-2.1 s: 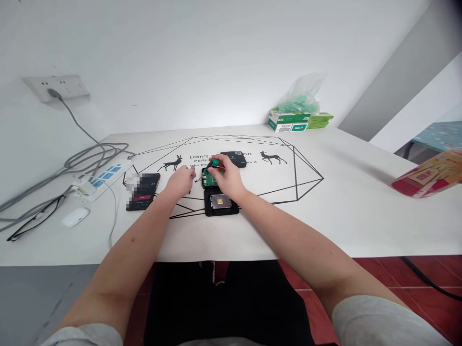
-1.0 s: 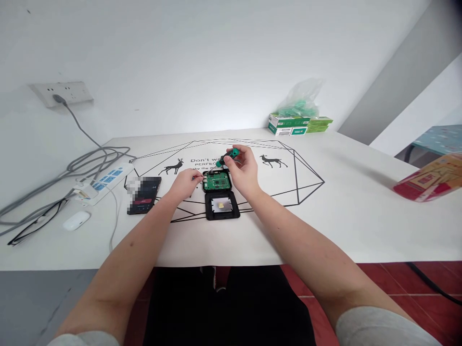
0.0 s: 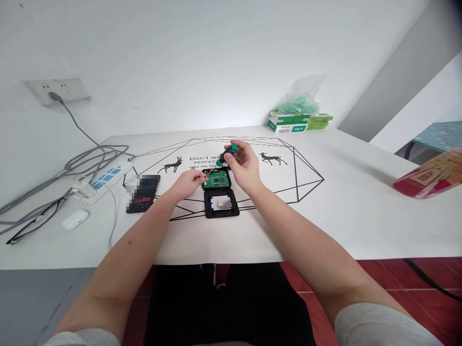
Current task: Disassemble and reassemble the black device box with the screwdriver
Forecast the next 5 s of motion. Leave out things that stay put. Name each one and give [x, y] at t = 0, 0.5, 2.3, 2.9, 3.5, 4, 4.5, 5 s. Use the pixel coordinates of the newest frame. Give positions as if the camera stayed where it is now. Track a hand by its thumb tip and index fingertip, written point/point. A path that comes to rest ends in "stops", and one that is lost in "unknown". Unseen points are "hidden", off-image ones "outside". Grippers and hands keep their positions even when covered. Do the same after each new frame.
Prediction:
green and black screwdriver: [223, 159] [217, 169] [217, 179] [214, 182] [216, 180] [213, 182] [215, 180] [212, 183]
left hand: [204, 179]/[206, 183] [216, 206]/[215, 207] [194, 179]/[195, 183] [193, 179]/[196, 182] [194, 180]/[196, 182] [193, 178]/[196, 183] [193, 178]/[197, 181] [195, 181]/[197, 184]
right hand: [225, 154]/[229, 142] [217, 168]/[212, 153] [203, 181]/[214, 170] [222, 175]/[204, 167] [202, 180]/[214, 169] [218, 174]/[206, 167] [209, 174]/[214, 168] [214, 175]/[202, 171]

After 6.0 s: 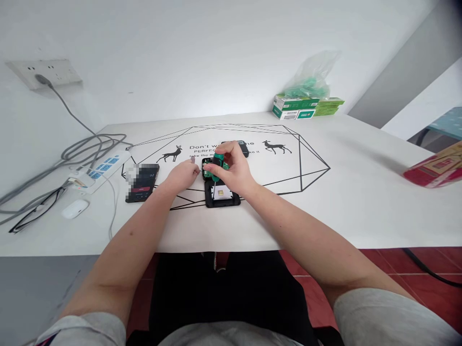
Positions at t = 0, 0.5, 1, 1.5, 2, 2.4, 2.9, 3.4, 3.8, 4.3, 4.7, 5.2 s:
green and black screwdriver: [217, 167] [209, 170] [211, 170] [230, 149] [229, 150] [226, 149] [227, 156] [228, 158] [229, 160] [235, 161] stops
left hand: [195, 171]/[198, 175] [200, 172]/[202, 172] [204, 170]/[203, 172] [215, 183]/[210, 186] [215, 183]/[210, 187] [216, 184]/[211, 188] [211, 172]/[214, 174] [213, 183]/[210, 168] stops
right hand: [203, 167]/[214, 155] [205, 168]/[206, 157] [198, 176]/[207, 157] [228, 140]/[239, 124] [226, 141]/[236, 126] [226, 142]/[231, 127] [219, 151]/[221, 136] [220, 155]/[223, 143] [219, 157]/[223, 147] [231, 150]/[234, 148] [226, 150]/[229, 151] [232, 149]/[227, 147]

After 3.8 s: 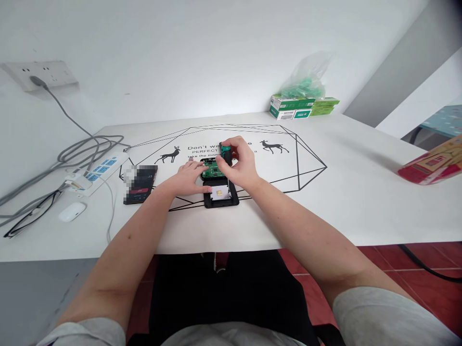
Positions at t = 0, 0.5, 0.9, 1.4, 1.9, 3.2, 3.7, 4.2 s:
right hand: [216, 157]/[221, 147] [229, 150]/[232, 149] [224, 150]/[227, 151] [230, 150]/[225, 148] [222, 149]/[226, 151] [232, 150]/[220, 149] [225, 150]/[227, 148] [235, 145]/[233, 146]

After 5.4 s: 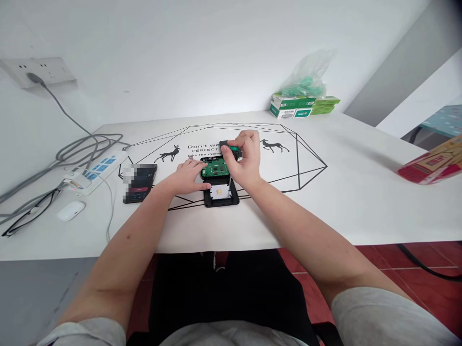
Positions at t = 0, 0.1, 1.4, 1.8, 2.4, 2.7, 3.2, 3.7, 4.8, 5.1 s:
green and black screwdriver: [233, 160] [234, 159] [248, 147] [250, 164] [248, 161] [248, 161] [248, 161] [248, 161] hidden hidden
black device cover with metal plate and label: [221, 192] [221, 192] [222, 191] [189, 148] [192, 152] [203, 156] [220, 174] [220, 178] stops
black device box with green circuit board: [216, 168] [216, 168] [216, 168] [216, 168] [218, 178] [220, 183] [220, 183] [220, 187] stops
left hand: [211, 186]/[208, 166] [210, 186]/[208, 166] [225, 198]/[220, 194] [186, 141]/[187, 150] [191, 149]/[185, 148] [204, 156]/[196, 147] [207, 188]/[206, 157] [211, 194]/[212, 165] [210, 191]/[212, 168] [209, 192]/[212, 171]
right hand: [224, 146]/[227, 146] [224, 146]/[228, 147] [245, 134]/[245, 133] [245, 158]/[246, 154] [226, 190]/[229, 189] [210, 167]/[210, 152] [227, 190]/[211, 164] [228, 196]/[211, 170] [230, 189]/[221, 167] [230, 190]/[220, 170]

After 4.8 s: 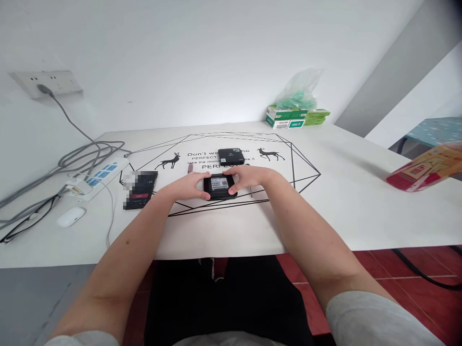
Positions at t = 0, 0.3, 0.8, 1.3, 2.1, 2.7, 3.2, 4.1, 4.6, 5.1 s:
green and black screwdriver: hidden hidden [248, 177] [238, 151] [226, 161] [232, 159] [231, 160] [221, 164] [230, 159] [228, 165]
left hand: [209, 198]/[211, 175] [209, 199]/[211, 178] [195, 174]/[200, 170] [196, 176]/[200, 179] [194, 176]/[197, 180] [202, 176]/[207, 177] [201, 177]/[209, 178] [190, 178]/[199, 174] [196, 175]/[202, 175] [206, 180]/[210, 181]
right hand: [229, 195]/[221, 174] [229, 197]/[219, 177] [232, 174]/[238, 164] [234, 151]/[238, 142] [225, 160]/[232, 155] [233, 157]/[237, 152] [233, 158]/[236, 152] [220, 164]/[224, 158] [231, 157]/[234, 152] [232, 162]/[230, 154]

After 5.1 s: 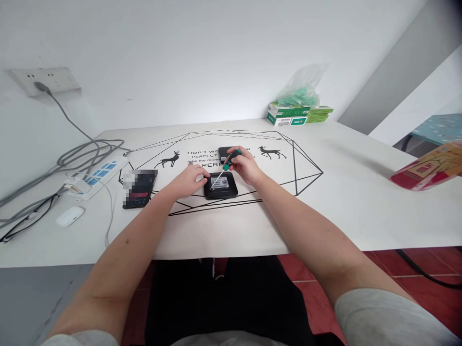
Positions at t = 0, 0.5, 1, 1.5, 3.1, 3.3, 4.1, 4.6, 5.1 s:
green and black screwdriver: [228, 163] [228, 165] [234, 160] [247, 155] [248, 152] [247, 152] [237, 151] stops
left hand: [206, 179]/[210, 180] [209, 184]/[213, 183] [208, 184]/[213, 181] [208, 183]/[212, 180] [216, 201]/[213, 166] [218, 201]/[215, 167] [217, 205]/[217, 175] stops
right hand: [233, 161]/[230, 152] [231, 162]/[229, 154] [238, 157]/[236, 148] [253, 152]/[252, 143] [249, 146]/[257, 136] unknown

